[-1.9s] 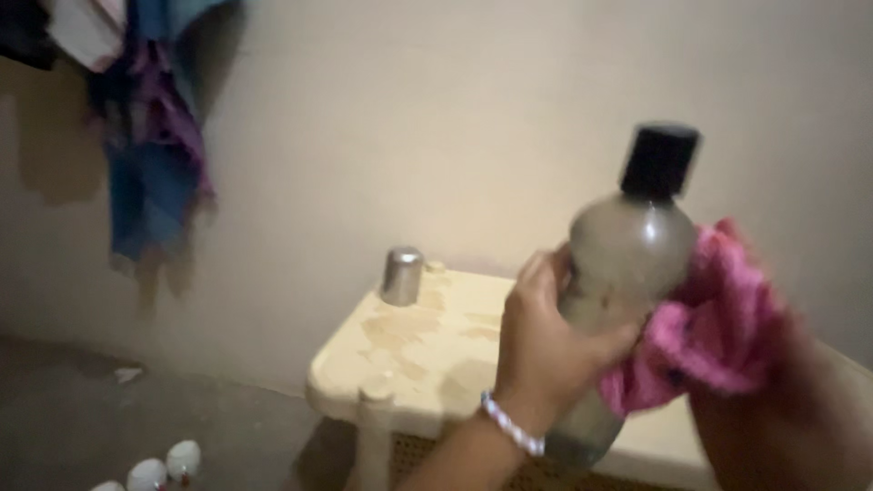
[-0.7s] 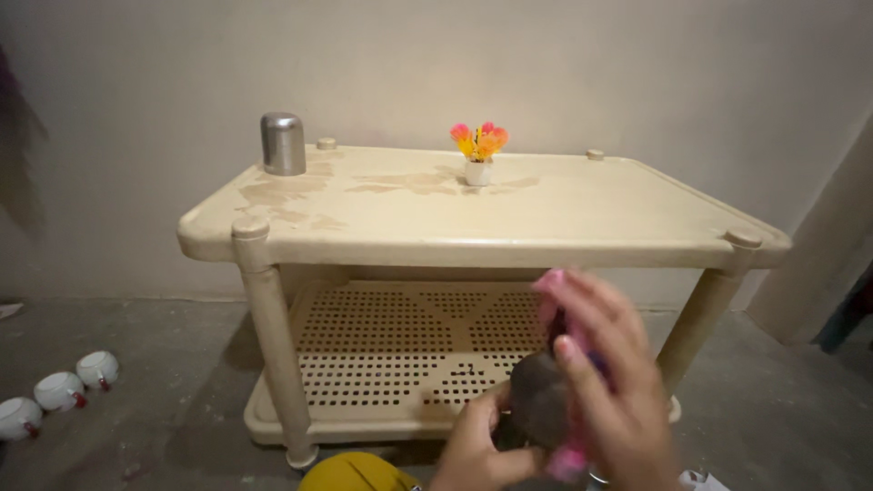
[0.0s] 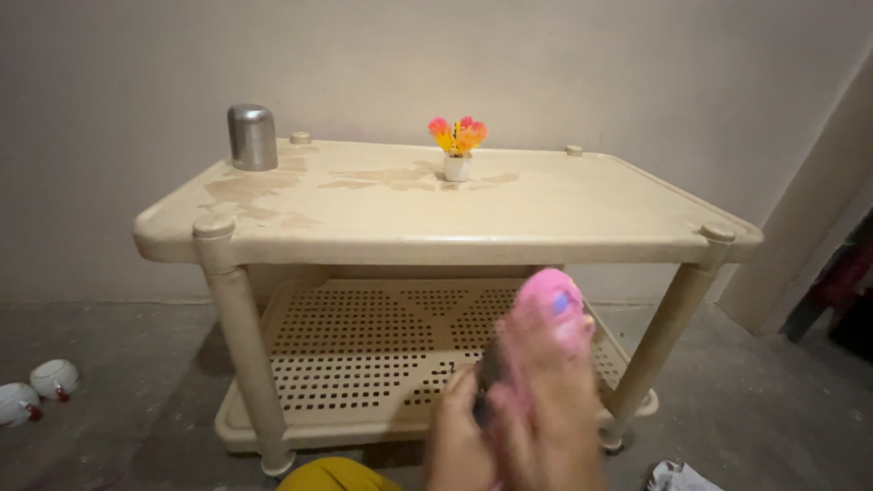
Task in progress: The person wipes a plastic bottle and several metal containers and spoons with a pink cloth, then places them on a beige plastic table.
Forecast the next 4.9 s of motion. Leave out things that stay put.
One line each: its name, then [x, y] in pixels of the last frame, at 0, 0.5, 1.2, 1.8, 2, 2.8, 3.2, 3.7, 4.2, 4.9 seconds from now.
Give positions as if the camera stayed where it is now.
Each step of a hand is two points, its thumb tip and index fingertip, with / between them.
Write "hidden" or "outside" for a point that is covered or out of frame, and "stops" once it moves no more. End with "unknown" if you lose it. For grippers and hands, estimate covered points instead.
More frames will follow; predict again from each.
grey translucent plastic bottle with black cap: [499, 389] [438, 400] [398, 396] [419, 400] [437, 396] [521, 364] [506, 346] [518, 355] [533, 365] [540, 357]
pink cloth with coloured dots: [548, 311] [478, 395] [424, 418] [452, 408] [475, 422] [527, 391] [546, 383] [541, 391] [580, 415] [578, 406]
left hand: [518, 390]/[511, 359] [454, 413]/[434, 361] [402, 427]/[386, 359] [457, 316]/[442, 344] [446, 299]/[444, 325] [565, 288]/[530, 275] [503, 245]/[483, 241] [537, 251]/[515, 236] [541, 263]/[526, 216] [573, 346]/[516, 291]
right hand: [506, 387]/[535, 319] [492, 351]/[461, 327] [412, 429]/[432, 345] [399, 449]/[449, 345] [438, 442]/[431, 335] [486, 398]/[521, 309] [495, 418]/[567, 355] [497, 408]/[530, 300] [540, 441]/[540, 341] [536, 427]/[562, 337]

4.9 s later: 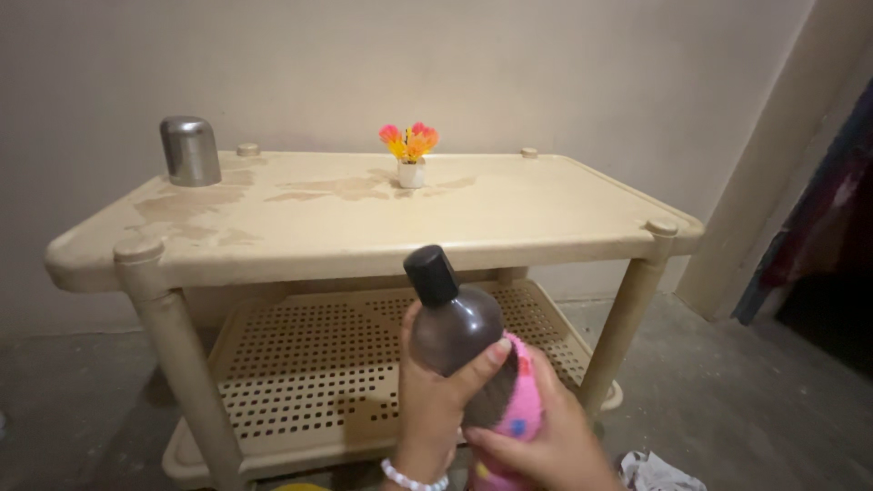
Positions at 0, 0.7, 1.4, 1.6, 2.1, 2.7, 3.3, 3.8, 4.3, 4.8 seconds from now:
grey translucent plastic bottle with black cap: [475, 366] [463, 376] [457, 333] [430, 334] [482, 315] [475, 357] [446, 373] [433, 388] [380, 322] [253, 180]
pink cloth with coloured dots: [517, 412] [547, 435] [528, 434] [532, 442] [554, 460] [561, 475] [519, 433] [529, 490] [535, 409] [485, 190]
left hand: [500, 352]/[448, 300] [481, 349]/[449, 284] [484, 312]/[427, 278] [432, 290]/[367, 276] [507, 278]/[435, 239] [489, 312]/[437, 283] [473, 340]/[444, 311] [463, 347]/[411, 307] [420, 290]/[362, 264] [282, 134]/[257, 113]
right hand: [475, 438]/[501, 342] [508, 488]/[481, 368] [549, 389]/[546, 380] [551, 403]/[569, 369] [596, 383]/[547, 359] [593, 417]/[567, 396] [472, 463]/[504, 338] [525, 437]/[523, 406] [511, 385]/[513, 360] [440, 170]/[453, 162]

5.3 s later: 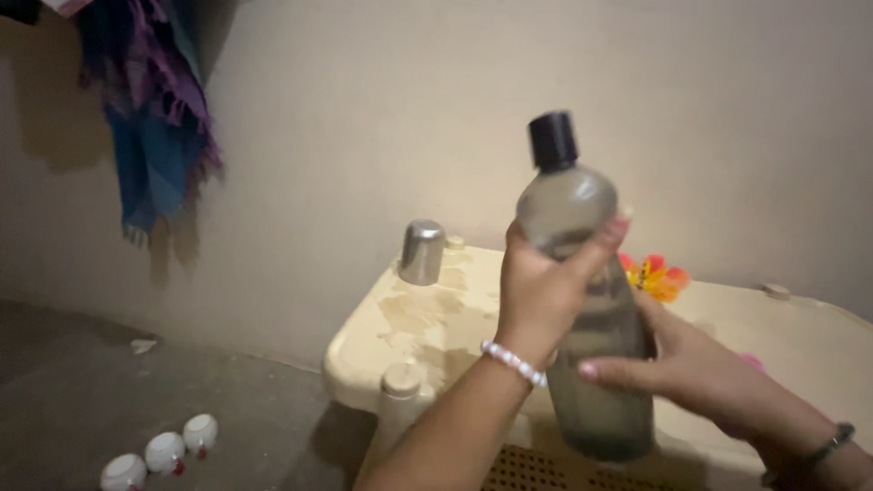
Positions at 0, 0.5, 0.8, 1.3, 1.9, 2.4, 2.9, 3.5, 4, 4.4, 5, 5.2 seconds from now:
grey translucent plastic bottle with black cap: [587, 289] [517, 220] [488, 217] [468, 199] [457, 193] [450, 191] stops
rounded steel cup: [421, 252] [421, 252] [421, 252] [421, 252] [421, 252] [421, 252] [421, 252] [439, 258] [442, 260] [429, 247] stops
left hand: [626, 224]/[595, 216] [484, 279]/[480, 248] [435, 327]/[440, 305] [440, 321]/[439, 282] [437, 319]/[409, 246] [441, 325]/[414, 255] [438, 324]/[410, 254] [435, 324]/[409, 258] [435, 324]/[412, 263] [430, 312]/[419, 264] [536, 396]/[533, 371] [546, 388]/[544, 371]
right hand: [586, 375]/[583, 296] [495, 273]/[528, 237] [471, 255]/[495, 228] [463, 239]/[468, 211] [458, 239]/[466, 204] [447, 238]/[470, 204] [465, 238]/[472, 225] [447, 274]/[453, 256] [440, 270]/[460, 250] [462, 284]/[474, 266] [637, 390]/[647, 353] [691, 428]/[701, 397]

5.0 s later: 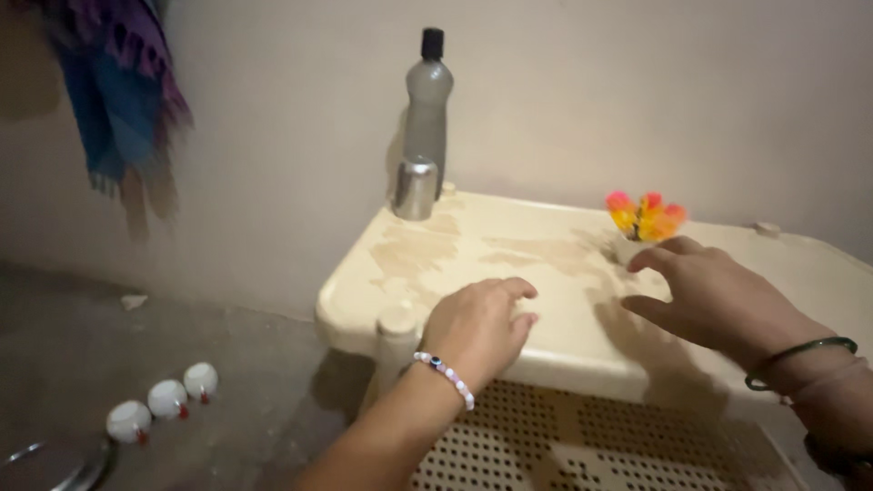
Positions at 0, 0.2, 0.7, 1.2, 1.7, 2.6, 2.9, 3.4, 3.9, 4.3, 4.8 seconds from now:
pink cloth with coloured dots: hidden [771, 317] [766, 338] outside outside outside outside outside outside outside outside
left hand: [531, 316]/[528, 294] [541, 308]/[538, 293] [546, 317]/[548, 305] [577, 316]/[573, 309] outside outside outside outside outside outside outside
right hand: [629, 308]/[639, 274] [679, 341]/[689, 314] [805, 364]/[783, 317] outside outside outside outside outside outside outside outside

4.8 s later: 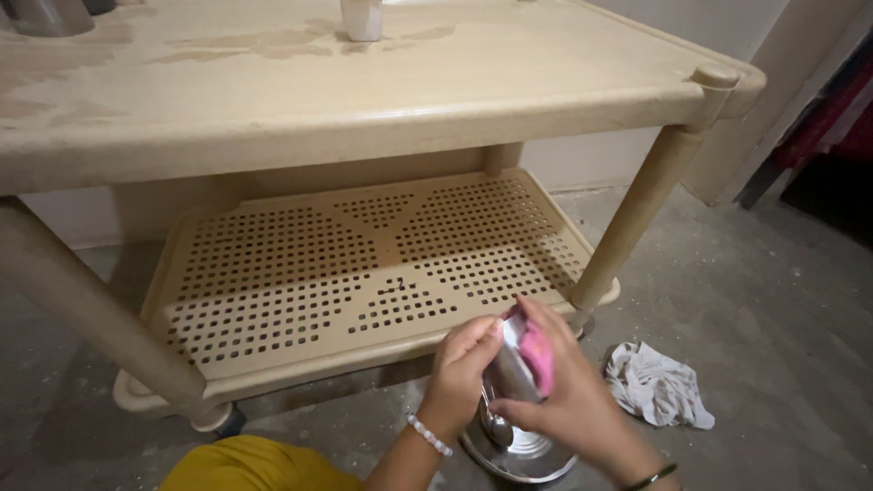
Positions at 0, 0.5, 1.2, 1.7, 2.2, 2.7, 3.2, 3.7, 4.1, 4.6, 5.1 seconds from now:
pink cloth with coloured dots: [536, 355] [525, 369] [556, 382] [560, 380] [527, 452] [549, 335] [557, 345] [512, 365] [508, 364] [504, 363] [499, 361]
straight steel tumbler: [510, 363] [512, 381] [517, 364] [530, 362] [539, 354] [532, 378] [503, 345] [487, 355] [499, 369] [495, 370] [489, 357]
left hand: [495, 328]/[509, 342] [524, 311]/[511, 346] [472, 291]/[496, 315] [531, 303]/[498, 340] [578, 387]/[550, 360] [547, 409]/[505, 283] [535, 376]/[476, 286] [428, 320]/[469, 322] [468, 314]/[488, 325] [472, 309]/[483, 339] [461, 303]/[478, 331]
right hand: [497, 411]/[525, 296] [495, 404]/[524, 321] [524, 376]/[524, 334] [546, 343]/[523, 332] [531, 367]/[506, 366] [573, 330]/[559, 317] [542, 368]/[551, 342] [523, 424]/[513, 373] [469, 451]/[464, 371] [480, 424]/[470, 368] [477, 406]/[487, 390]

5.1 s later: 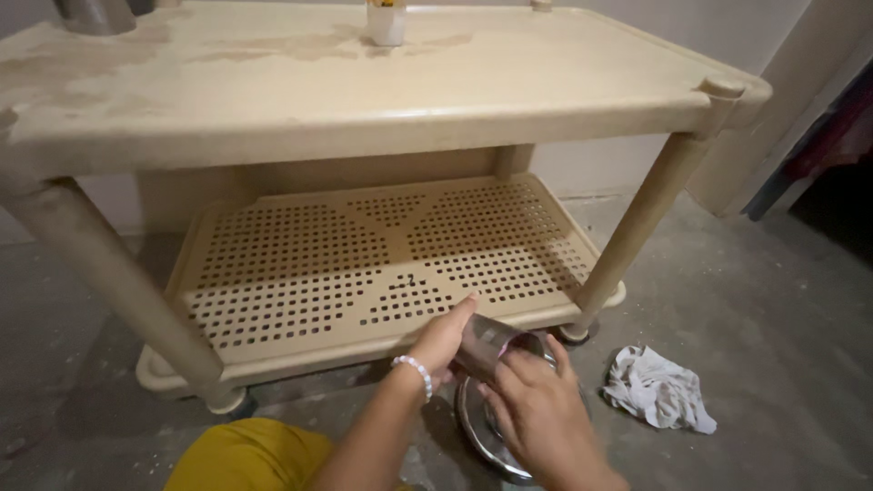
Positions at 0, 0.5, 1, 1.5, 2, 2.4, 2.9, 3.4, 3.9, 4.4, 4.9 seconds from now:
pink cloth with coloured dots: [507, 351] [513, 354] [518, 358] [500, 357] [514, 367] [502, 335] [514, 384] [511, 387] [500, 388] [524, 376] [556, 339]
straight steel tumbler: [496, 349] [489, 348] [497, 340] [476, 339] [495, 351] [489, 335] [494, 351] [492, 362] [475, 349] [488, 355] [499, 397]
left hand: [471, 297]/[487, 324] [460, 297]/[476, 309] [478, 299]/[473, 313] [434, 303]/[457, 315] [469, 306]/[482, 327] [453, 293]/[478, 318] [466, 308]/[481, 325] [471, 314]/[480, 333] [462, 313]/[467, 314] [459, 312]/[476, 326] [512, 355]/[517, 329]
right hand: [486, 391]/[495, 377] [478, 386]/[481, 354] [497, 385]/[504, 356] [515, 382]/[507, 367] [523, 425]/[493, 359] [520, 421]/[489, 350] [483, 400]/[479, 354] [474, 390]/[472, 353] [469, 390]/[475, 365] [484, 389]/[487, 351] [541, 351]/[540, 319]

